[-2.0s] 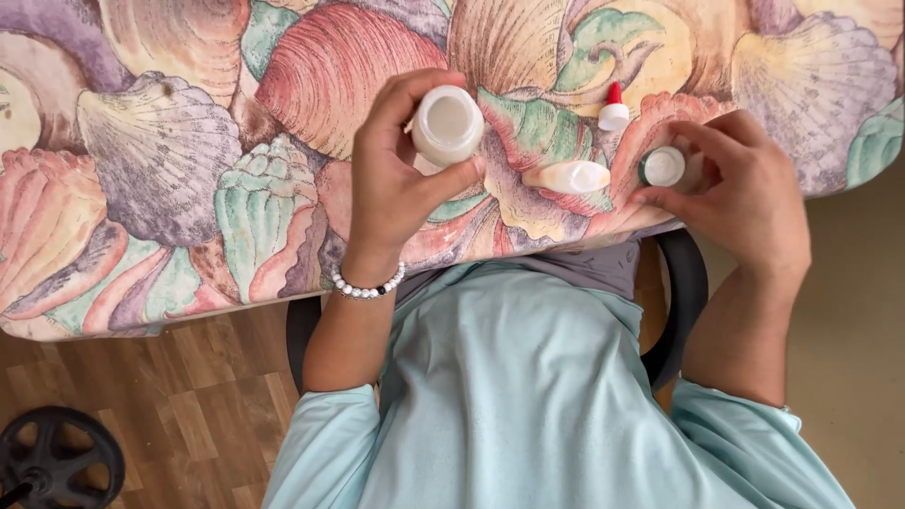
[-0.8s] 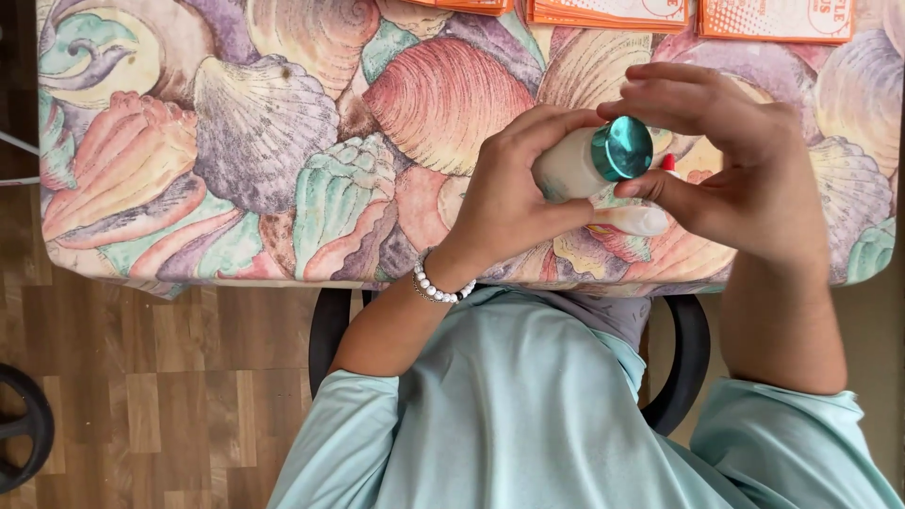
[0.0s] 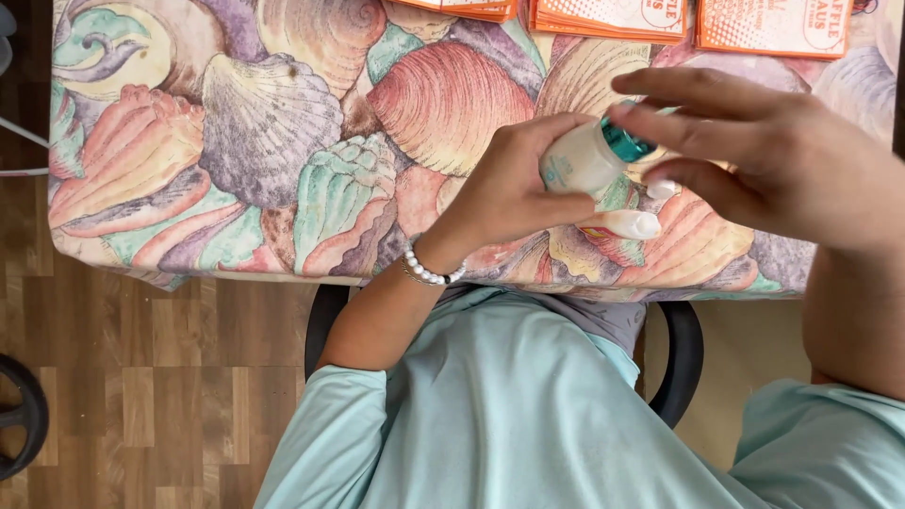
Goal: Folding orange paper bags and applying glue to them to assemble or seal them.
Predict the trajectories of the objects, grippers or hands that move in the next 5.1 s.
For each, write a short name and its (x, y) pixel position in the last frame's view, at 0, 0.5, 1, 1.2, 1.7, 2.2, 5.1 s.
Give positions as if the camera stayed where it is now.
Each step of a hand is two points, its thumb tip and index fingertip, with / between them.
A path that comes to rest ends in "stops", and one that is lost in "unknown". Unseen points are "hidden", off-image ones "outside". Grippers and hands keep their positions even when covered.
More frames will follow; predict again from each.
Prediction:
shiny teal cap: (628, 133) (628, 136) (630, 151) (625, 149) (608, 145) (619, 147) hidden
left hand: (595, 208)/(599, 157) (605, 215)/(600, 132) (605, 214)/(586, 108) (606, 216)/(586, 112) (580, 205)/(567, 112) (580, 201)/(589, 108) (788, 189)/(849, 29)
right hand: (666, 157)/(624, 114) (660, 157)/(623, 90) (646, 176)/(626, 118) (636, 204)/(631, 99) (617, 191)/(603, 102) (640, 197)/(641, 96) unknown

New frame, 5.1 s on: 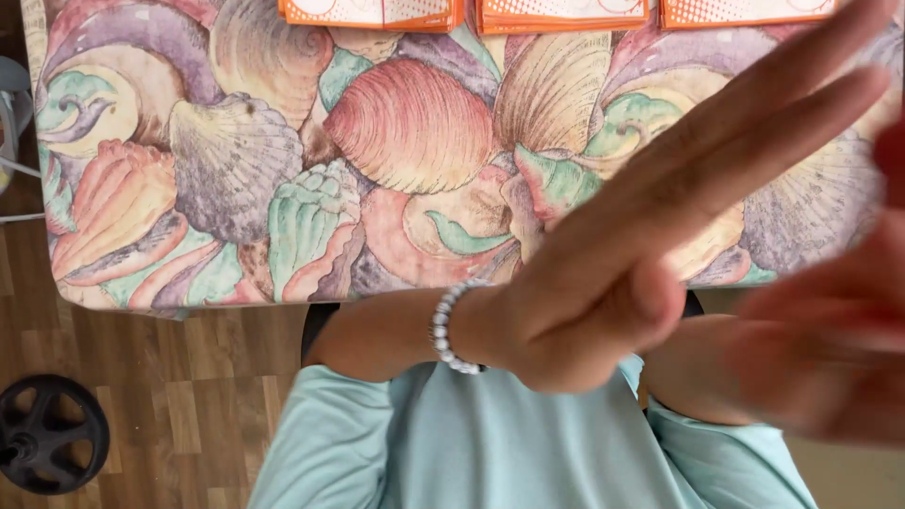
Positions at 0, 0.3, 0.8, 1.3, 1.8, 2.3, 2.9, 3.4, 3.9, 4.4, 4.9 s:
white glue bottle with red label: (594, 235) (594, 235) (594, 235) (594, 235) (592, 229) (591, 227) (594, 261) (599, 253) (592, 215) (596, 223) (598, 233)
red and white nozzle cap: (636, 183) (636, 183) (636, 183) (643, 164) (628, 227) (616, 231) (632, 228) (637, 203) (633, 198) (641, 213) (642, 222)
left hand: (660, 266)/(736, 69) (505, 264)/(533, 67) (447, 243)/(459, 241) (598, 269)/(575, 199) (597, 249)/(590, 216) (596, 242)/(593, 212) (595, 273)/(605, 242) (597, 264)/(602, 240) (593, 235)/(588, 202) (596, 242)/(595, 206) (601, 255)/(599, 213)

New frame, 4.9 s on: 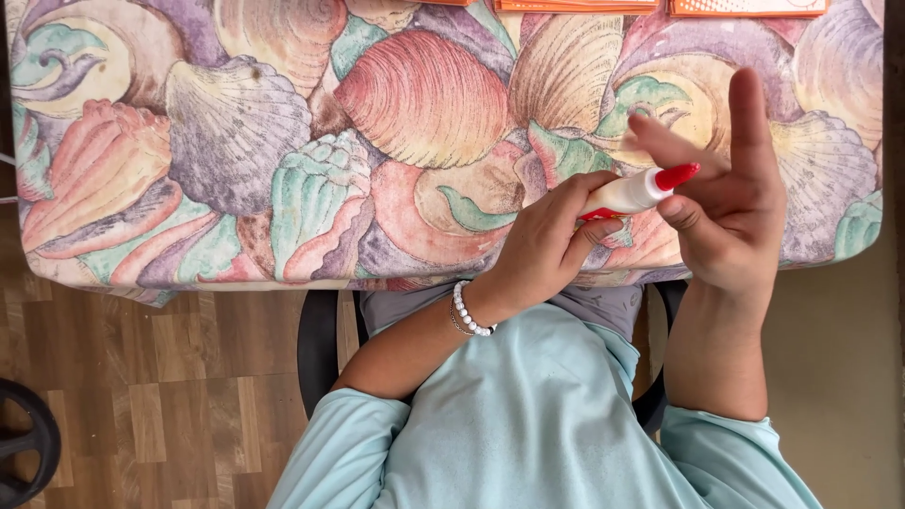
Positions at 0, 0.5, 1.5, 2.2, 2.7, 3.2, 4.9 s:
white glue bottle with red label: (614, 199) (611, 200) (605, 234) (603, 203) (740, 125) (812, 85) (807, 90)
red and white nozzle cap: (667, 178) (667, 178) (640, 197) (646, 180) (806, 113) (888, 60) (879, 59)
left hand: (617, 221)/(615, 180) (619, 222)/(623, 181) (605, 241)/(620, 217) (611, 221)/(601, 185) (593, 147)/(594, 132) (587, 31)/outside unknown
right hand: (664, 213)/(744, 78) (650, 221)/(728, 84) (671, 248)/(692, 117) (632, 201)/(684, 122) (720, 116)/(876, 46) (792, 90)/outside (812, 144)/(898, 115)

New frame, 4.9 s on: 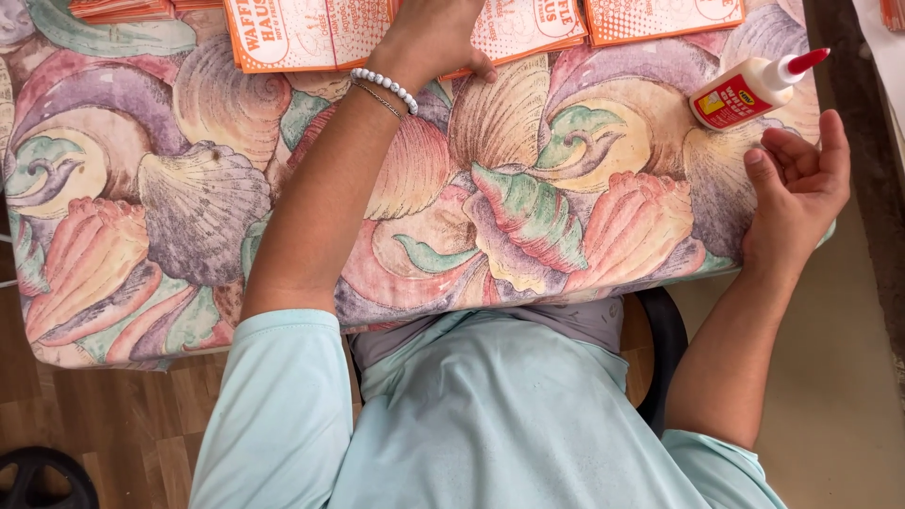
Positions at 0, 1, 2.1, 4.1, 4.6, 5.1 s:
orange Waffle Haus paper bag: hidden (472, 184) (315, 216) stops
orange Waffle Haus paper bag: hidden (539, 181) (451, 197) stops
orange Waffle Haus paper bag: hidden (614, 161) (601, 175) (589, 179) stops
right hand: (750, 150)/(828, 114) (581, 190)/(601, 167) (591, 189)/(637, 141) unknown

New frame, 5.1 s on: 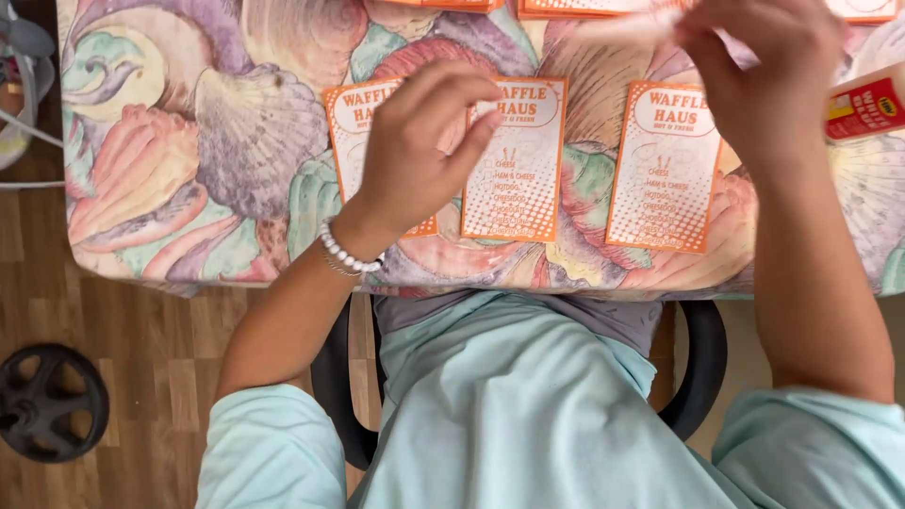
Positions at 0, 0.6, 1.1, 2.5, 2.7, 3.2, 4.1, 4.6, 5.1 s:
orange Waffle Haus paper bag: (513, 158) (489, 157) (484, 161) (465, 168) stops
orange Waffle Haus paper bag: (665, 167) (633, 171) (621, 159) (563, 167) stops
orange Waffle Haus paper bag: (625, 25) (769, 190) (734, 174) (717, 185) (710, 177) (659, 166) (666, 158) stops
orange Waffle Haus paper bag: hidden hidden hidden hidden hidden hidden outside (815, 126) (827, 203)
left hand: (498, 110)/(494, 102) (596, 232)/(640, 194) (473, 176)/(493, 124) (438, 245)/(451, 186) (491, 227)/(501, 168) (528, 227)/(553, 186) (614, 276)/(638, 245) stops
right hand: (717, 34)/(708, 54) (802, 211)/(803, 211) (790, 237)/(765, 192) (550, 223)/(596, 144) (646, 180)/(705, 131) (627, 187)/(670, 129) outside (865, 139)/(861, 139) (880, 204)/(847, 224)

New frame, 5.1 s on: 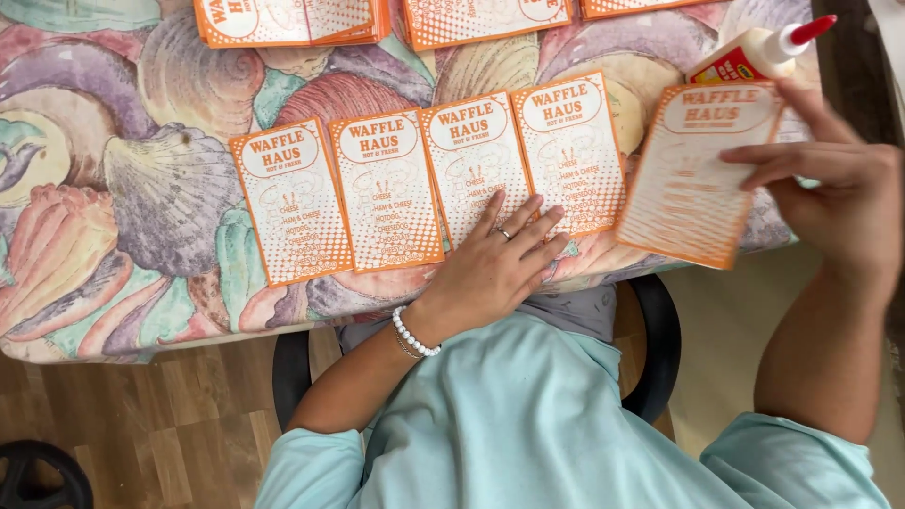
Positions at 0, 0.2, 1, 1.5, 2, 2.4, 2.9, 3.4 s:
white glue bottle with red label: (735, 64) (735, 64) (820, 135) (846, 187) (767, 220) (724, 234) (711, 209) (726, 199)
red and white nozzle cap: (800, 35) (800, 35) (903, 121) (890, 164) (872, 218) (825, 232) (769, 173) (770, 155)
orange Waffle Haus paper bag: (700, 174) (665, 167) (665, 167) (678, 127) (759, 120) (742, 119) (692, 128) (687, 138)
left hand: (550, 274)/(568, 241) (564, 273)/(586, 238) (633, 224)/(634, 246) (637, 195)/(631, 206) (670, 178)/(664, 177) (650, 180)/(636, 125) (614, 199)/(596, 116) (687, 126)/(745, 116)
right hand: (782, 160)/(757, 184) (813, 155)/(829, 124) (799, 132)/(829, 124) (860, 179)/(890, 158) (761, 219)/(799, 201) (723, 239)/(759, 197) (699, 201)/(715, 186) (714, 203)/(726, 180)

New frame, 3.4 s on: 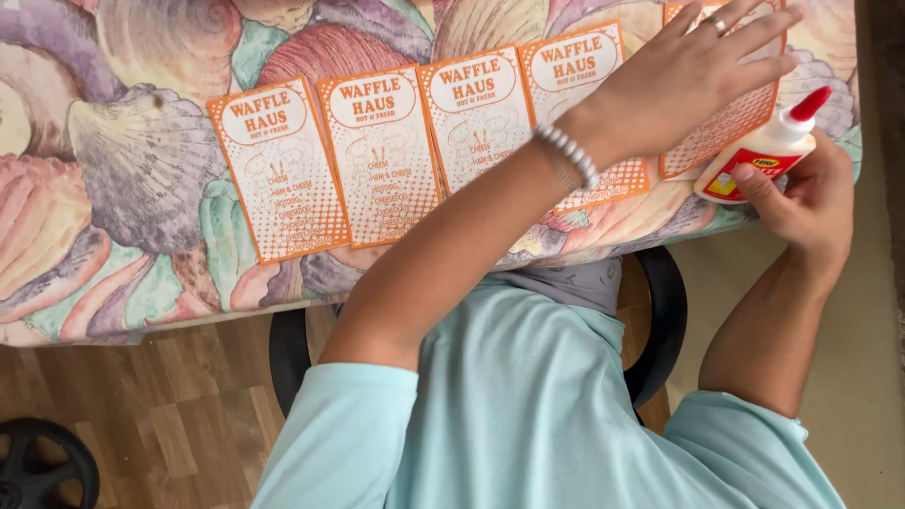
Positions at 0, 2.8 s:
white glue bottle with red label: (752, 161) outside
red and white nozzle cap: (802, 112) (849, 178)
left hand: (713, 80)/(779, 67) (599, 216)/(637, 194)
right hand: (738, 166)/(750, 141) outside

